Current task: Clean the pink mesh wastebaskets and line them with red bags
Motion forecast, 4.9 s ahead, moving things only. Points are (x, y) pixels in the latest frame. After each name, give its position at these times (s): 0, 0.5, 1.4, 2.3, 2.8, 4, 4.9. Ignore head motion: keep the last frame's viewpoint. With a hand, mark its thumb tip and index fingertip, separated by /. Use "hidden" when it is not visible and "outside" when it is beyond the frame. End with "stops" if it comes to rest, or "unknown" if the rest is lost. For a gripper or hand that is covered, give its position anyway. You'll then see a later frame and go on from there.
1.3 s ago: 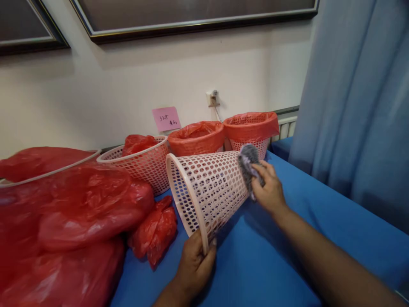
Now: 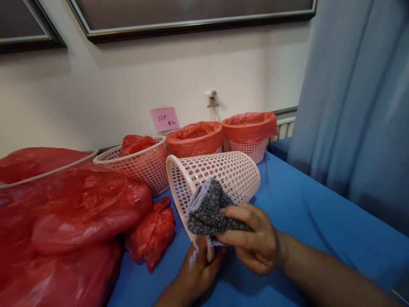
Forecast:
pink mesh wastebasket: (212, 186) (208, 194) (212, 185) (215, 191) (213, 191) (205, 190) (199, 189)
gray scrubbing cloth: (213, 211) (241, 168) (215, 205) (229, 153) (211, 157) (192, 211) (242, 170)
left hand: (223, 246)/(227, 234) (223, 241)/(238, 224) (225, 245)/(236, 231) (201, 242)/(212, 239) (200, 242)/(208, 236) (194, 239)/(198, 234) (192, 229)/(194, 217)
right hand: (237, 253)/(216, 247) (251, 188)/(241, 176) (239, 239)/(218, 234) (240, 168)/(230, 157) (224, 173)/(211, 164) (213, 229)/(196, 223) (240, 186)/(235, 172)

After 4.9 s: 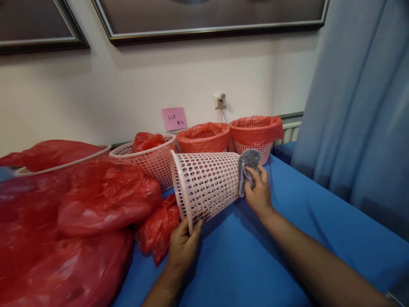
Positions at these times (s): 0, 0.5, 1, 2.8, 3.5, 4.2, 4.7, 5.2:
gray scrubbing cloth: (249, 169) (251, 168) (238, 174) (200, 207) (222, 187) (222, 186) (211, 199) (232, 177)
left hand: (203, 220)/(203, 209) (202, 220)/(203, 210) (199, 218)/(201, 210) (198, 221)/(196, 215) (208, 228)/(209, 216) (195, 223)/(194, 215) (201, 224)/(200, 215) (195, 216)/(196, 210)
right hand: (246, 184)/(242, 171) (250, 178)/(247, 168) (242, 188)/(236, 177) (217, 221)/(205, 217) (231, 202)/(223, 190) (234, 196)/(226, 187) (223, 213)/(213, 203) (235, 194)/(230, 179)

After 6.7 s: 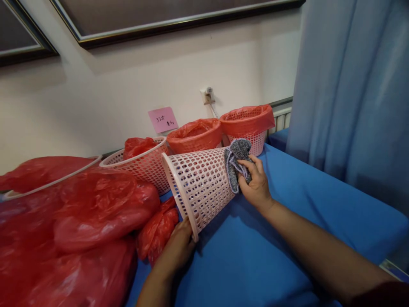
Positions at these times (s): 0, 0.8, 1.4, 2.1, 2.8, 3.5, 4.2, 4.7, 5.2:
pink mesh wastebasket: (201, 187) (202, 190) (202, 192) (204, 183) (203, 197) (179, 199) (180, 194) stops
gray scrubbing cloth: (238, 163) (202, 205) (253, 164) (264, 165) (256, 189) (243, 180) (237, 196) (234, 206) (237, 206)
right hand: (242, 174)/(238, 162) (222, 214)/(208, 207) (259, 165)/(257, 157) (268, 172)/(269, 160) (256, 185)/(250, 172) (245, 188)/(245, 172) (238, 198)/(230, 189) (243, 221)/(232, 217) (243, 222)/(231, 213)

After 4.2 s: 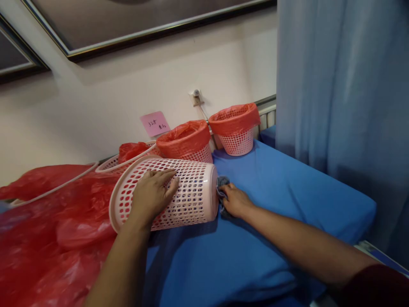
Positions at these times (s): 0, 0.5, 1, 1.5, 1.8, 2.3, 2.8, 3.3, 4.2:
gray scrubbing cloth: (224, 194) (218, 203) (220, 203) (222, 195) (230, 229) (226, 230) (224, 219) (221, 211) (228, 188)
right hand: (224, 196)/(217, 187) (226, 216)/(215, 213) (226, 217)/(215, 209) (223, 193)/(222, 182) (224, 215)/(220, 211) (219, 217)/(215, 210) (222, 215)/(217, 209) (221, 210)/(214, 198) (227, 190)/(223, 185)

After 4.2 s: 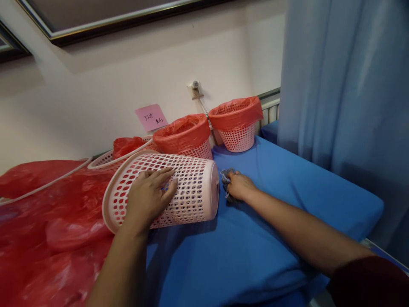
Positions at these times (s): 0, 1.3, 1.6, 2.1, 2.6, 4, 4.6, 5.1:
pink mesh wastebasket: (162, 190) (163, 187) (164, 186) (164, 186) (163, 186) (218, 181) (209, 203) (186, 202)
gray scrubbing cloth: (229, 186) (221, 175) (218, 198) (230, 193) (227, 202) (303, 168) (232, 216) (208, 230)
left hand: (176, 180)/(177, 173) (178, 180)/(178, 175) (177, 181)/(177, 175) (178, 181)/(177, 175) (177, 182)/(177, 175) (225, 240)/(227, 236) (200, 273)/(196, 271) (198, 259)/(200, 263)
right hand: (227, 188)/(223, 182) (219, 178)/(217, 168) (225, 214)/(216, 212) (227, 186)/(223, 184) (225, 200)/(219, 196) (306, 171)/(320, 155) (240, 234)/(230, 220) (227, 236)/(212, 236)

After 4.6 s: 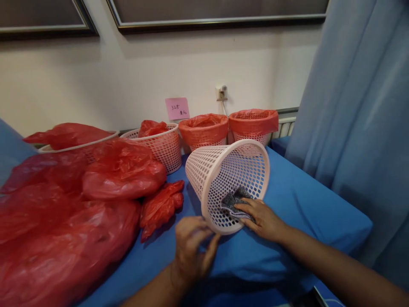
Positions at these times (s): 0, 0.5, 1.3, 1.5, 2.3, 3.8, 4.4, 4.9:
pink mesh wastebasket: (227, 182) (205, 180) (205, 178) (211, 177) (211, 168) (206, 171) (206, 169) (200, 176)
gray scrubbing cloth: (237, 204) (215, 210) (213, 210) (236, 184) (231, 192) (231, 178) (235, 169) (211, 205)
left hand: (211, 233)/(211, 228) (209, 225)/(209, 229) (211, 225)/(194, 204) (207, 217)/(189, 196) (220, 219)/(208, 205) (196, 192)/(190, 199) (205, 204)/(191, 187) (198, 212)/(182, 197)
right hand: (242, 219)/(234, 207) (230, 218)/(218, 216) (228, 221)/(214, 215) (245, 195)/(236, 192) (243, 204)/(233, 193) (241, 191)/(229, 184) (243, 182)/(233, 178) (218, 216)/(208, 206)

